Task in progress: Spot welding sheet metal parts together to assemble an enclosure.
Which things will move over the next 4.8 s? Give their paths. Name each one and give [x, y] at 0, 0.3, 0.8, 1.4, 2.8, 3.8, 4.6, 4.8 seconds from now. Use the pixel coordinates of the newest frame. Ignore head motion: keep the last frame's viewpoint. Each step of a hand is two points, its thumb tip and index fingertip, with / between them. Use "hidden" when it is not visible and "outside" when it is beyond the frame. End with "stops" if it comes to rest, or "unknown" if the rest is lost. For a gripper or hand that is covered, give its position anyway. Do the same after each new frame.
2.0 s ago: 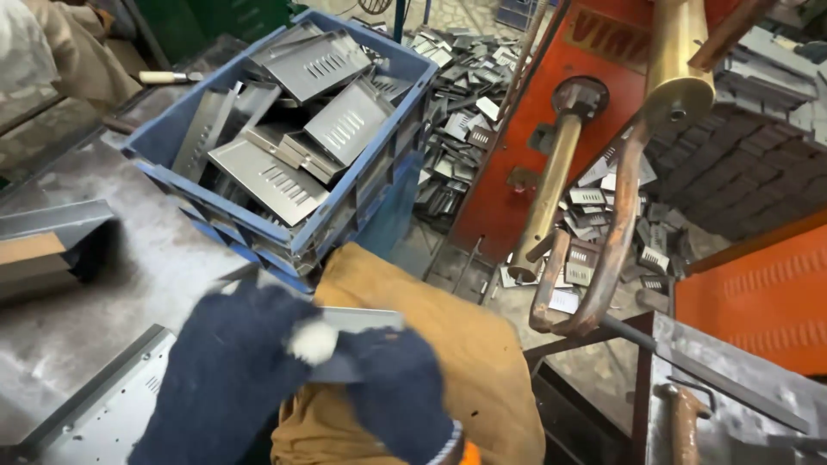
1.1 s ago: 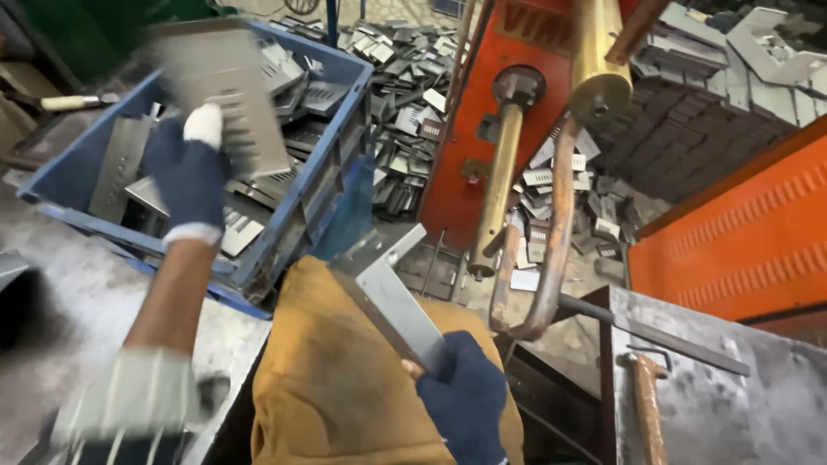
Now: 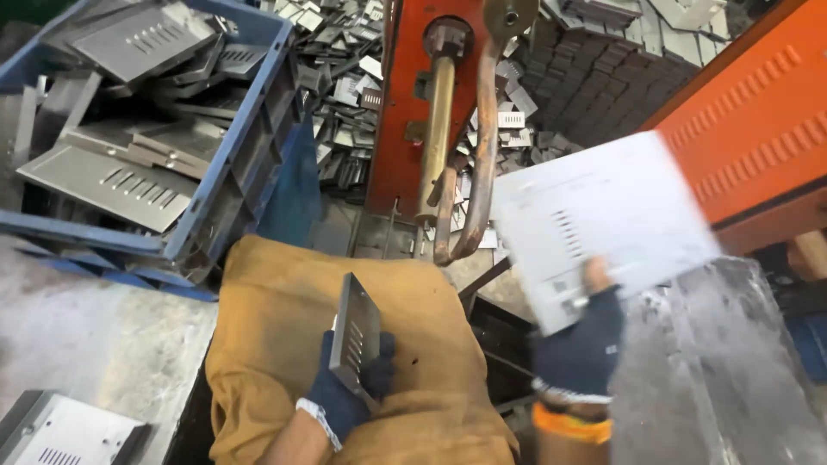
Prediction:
bent sheet metal enclosure body: [601, 226] [509, 227] [509, 244] [504, 224] [496, 162] [502, 199] [534, 198] [533, 195]
louvered metal end panel: [355, 336] [344, 286] [415, 285] [409, 250] [406, 197] [428, 272] [502, 294] [503, 295]
left hand: [328, 310]/[372, 316] [307, 265]/[353, 259] [377, 231]/[418, 232] [428, 285]/[388, 223] [449, 247]/[393, 166] [375, 229]/[364, 187] [435, 263]/[447, 243] [438, 259]/[450, 241]
right hand: [598, 266]/[591, 243] [514, 271]/[507, 244] [496, 298]/[501, 271] [504, 282]/[503, 255] [497, 221]/[491, 206] [518, 255]/[521, 221] [557, 243]/[557, 209] [555, 242]/[558, 208]

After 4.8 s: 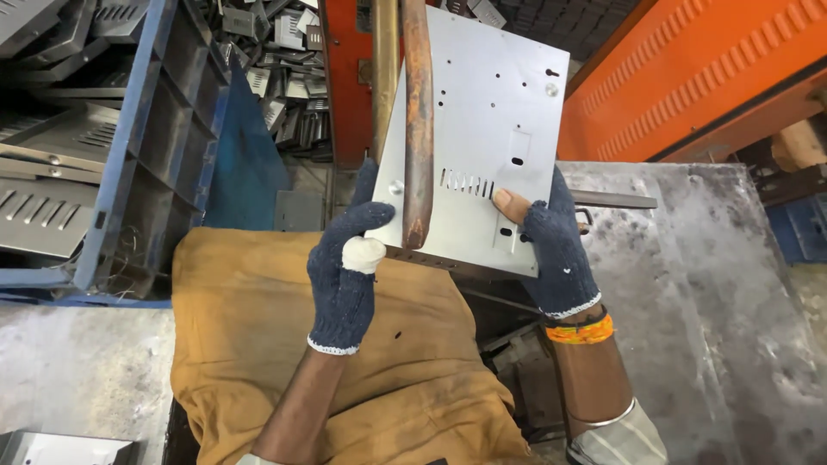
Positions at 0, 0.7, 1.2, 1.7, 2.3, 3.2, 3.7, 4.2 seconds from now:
bent sheet metal enclosure body: [472, 145] [464, 134] [453, 129] [397, 138] [441, 139] [525, 179] [536, 180] [519, 173]
louvered metal end panel: [450, 266] [453, 251] hidden hidden [431, 255] [374, 219] [376, 220] [372, 213]
left hand: [371, 238]/[387, 214] [390, 244]/[386, 212] [396, 253]/[359, 191] [336, 261]/[307, 210] [376, 246]/[325, 200] [399, 264]/[363, 166] [399, 268]/[366, 173] [360, 184]/[359, 147]
right hand: [503, 196]/[506, 153] [510, 174]/[502, 134] [499, 167]/[490, 133] [450, 172]/[440, 132] [494, 175]/[470, 157] [432, 209]/[455, 215] [426, 216]/[452, 221] [420, 201]/[434, 201]

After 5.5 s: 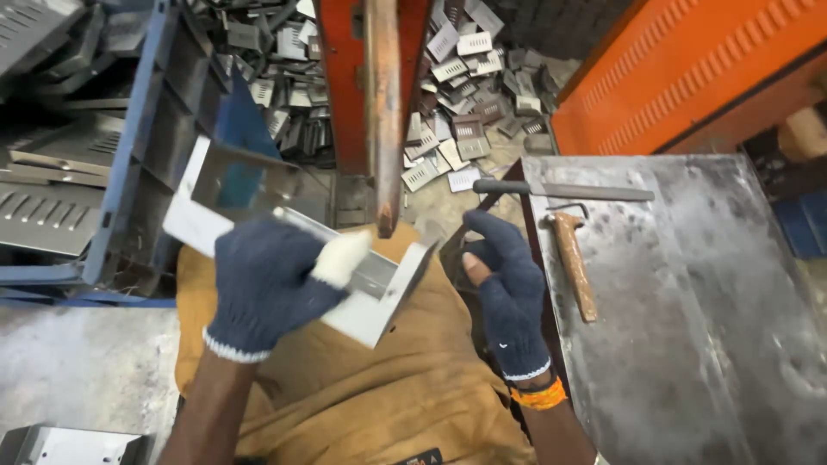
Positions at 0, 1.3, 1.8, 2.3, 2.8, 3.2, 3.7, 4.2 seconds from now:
bent sheet metal enclosure body: [278, 232] [168, 78] [169, 86] [177, 79] [183, 65] [227, 198] [631, 278] [693, 253]
louvered metal end panel: [407, 282] [369, 164] [372, 165] [375, 164] [378, 161] [401, 224] [565, 238] [618, 243]
left hand: [349, 264]/[321, 254] [362, 191]/[325, 189] [360, 191]/[331, 181] [360, 191]/[332, 184] [368, 175]/[334, 168] [364, 226]/[333, 233] [632, 394]/[644, 336] [446, 321]/[451, 268]
right hand: [469, 259]/[467, 225] [380, 231]/[408, 147] [375, 236]/[408, 147] [381, 230]/[408, 160] [416, 188]/[419, 134] [439, 220]/[425, 182] [725, 273]/[680, 298] [606, 250]/[622, 244]

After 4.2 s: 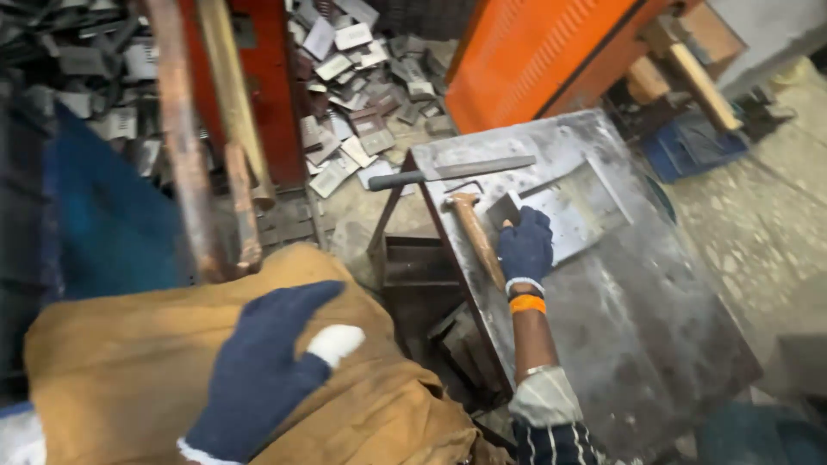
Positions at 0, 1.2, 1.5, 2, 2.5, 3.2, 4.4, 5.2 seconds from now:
bent sheet metal enclosure body: [562, 217] [545, 223] stops
louvered metal end panel: [504, 220] [471, 248] stops
bent sheet metal enclosure body: hidden outside [27, 416] [113, 323] [23, 331] [263, 122] [266, 248] [231, 179]
louvered metal end panel: outside outside outside outside outside [86, 335] [264, 296] [212, 228]
left hand: [337, 346]/[331, 290] outside outside outside outside outside/[47, 302] [172, 292]/[245, 265] [235, 261]/[158, 214]
right hand: [504, 225]/[517, 216] outside [213, 383]/[181, 340] [227, 345]/[247, 307] [174, 355]/[224, 331] [315, 326]/[328, 280] [313, 300]/[321, 258] [293, 241]/[293, 207]

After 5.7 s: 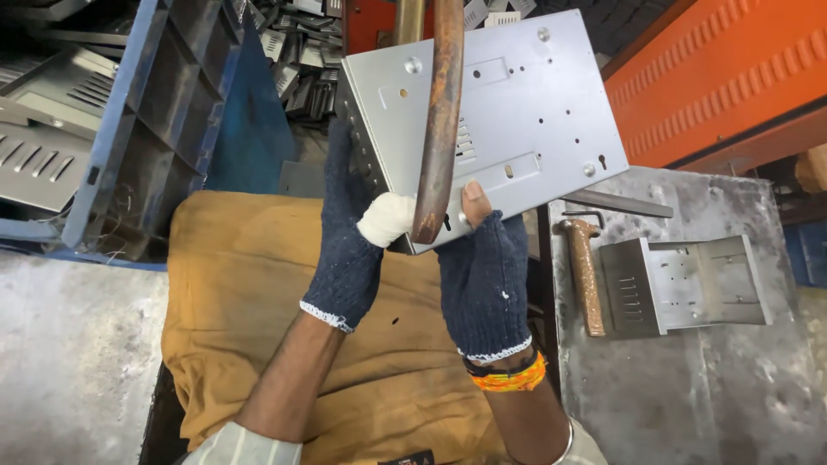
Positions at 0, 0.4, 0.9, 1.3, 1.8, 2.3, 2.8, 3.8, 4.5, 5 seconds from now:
bent sheet metal enclosure body: [481, 129] [476, 123] [473, 117] [489, 119] [491, 145] [491, 199] [508, 160] [407, 165] [435, 163] [406, 148]
louvered metal end panel: [362, 149] [357, 145] [354, 146] [361, 152] [375, 212] [434, 297] [463, 288] [433, 270] [461, 271] [450, 257]
hammer with brown handle: [585, 275] [585, 275] [585, 275] [585, 275] [585, 275] [585, 275] [585, 275] [600, 283] [424, 372] [472, 319]
left hand: [420, 202]/[349, 124] [405, 194]/[343, 118] [403, 196]/[335, 119] [398, 206]/[349, 122] [306, 177]/[311, 134] [360, 235]/[368, 179] [388, 255]/[414, 187] [376, 183]/[379, 184] [390, 190]/[396, 174] [387, 215]/[361, 156]
right hand: [477, 193]/[468, 171] [466, 216]/[465, 181] [457, 221]/[461, 174] [468, 194]/[477, 170] [483, 229]/[489, 187] [544, 252]/[519, 215] [554, 210]/[538, 176] [594, 296]/[604, 283] [430, 375]/[447, 326] [464, 376]/[486, 318]

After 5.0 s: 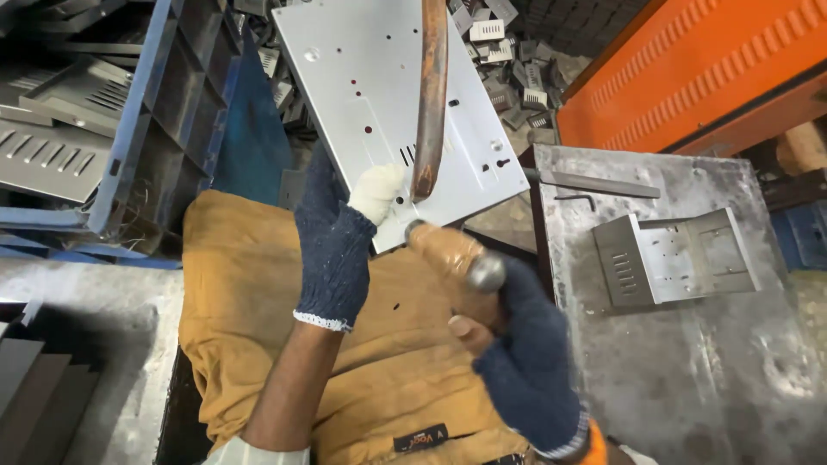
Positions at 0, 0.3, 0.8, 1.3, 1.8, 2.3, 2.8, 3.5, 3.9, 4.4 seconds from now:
bent sheet metal enclosure body: [401, 116] [412, 113] [387, 123] [435, 144] [470, 133] [497, 129] [501, 125] [507, 140] [505, 127] [511, 122]
louvered metal end panel: [447, 235] [443, 233] [438, 230] [428, 263] [464, 244] [475, 239] [471, 237] [477, 250] [474, 243] [480, 242]
hammer with brown handle: [465, 271] [434, 291] [556, 241] [606, 268] [606, 268] hidden hidden hidden hidden hidden
left hand: [386, 173]/[362, 128] [393, 174]/[366, 134] [391, 170]/[398, 168] [383, 176]/[387, 177] [396, 230]/[394, 182] [405, 209]/[418, 178] [398, 202]/[411, 192] [403, 218]/[417, 179] [410, 212]/[416, 191] [401, 215]/[412, 199]
right hand: [460, 319]/[478, 269] [431, 334]/[451, 261] [543, 257]/[560, 240] [543, 201]/[527, 191] [529, 170]/[496, 159] [545, 174]/[529, 147] [534, 190]/[532, 153] [549, 191]/[536, 160] [549, 186]/[538, 150] [548, 183]/[540, 135]

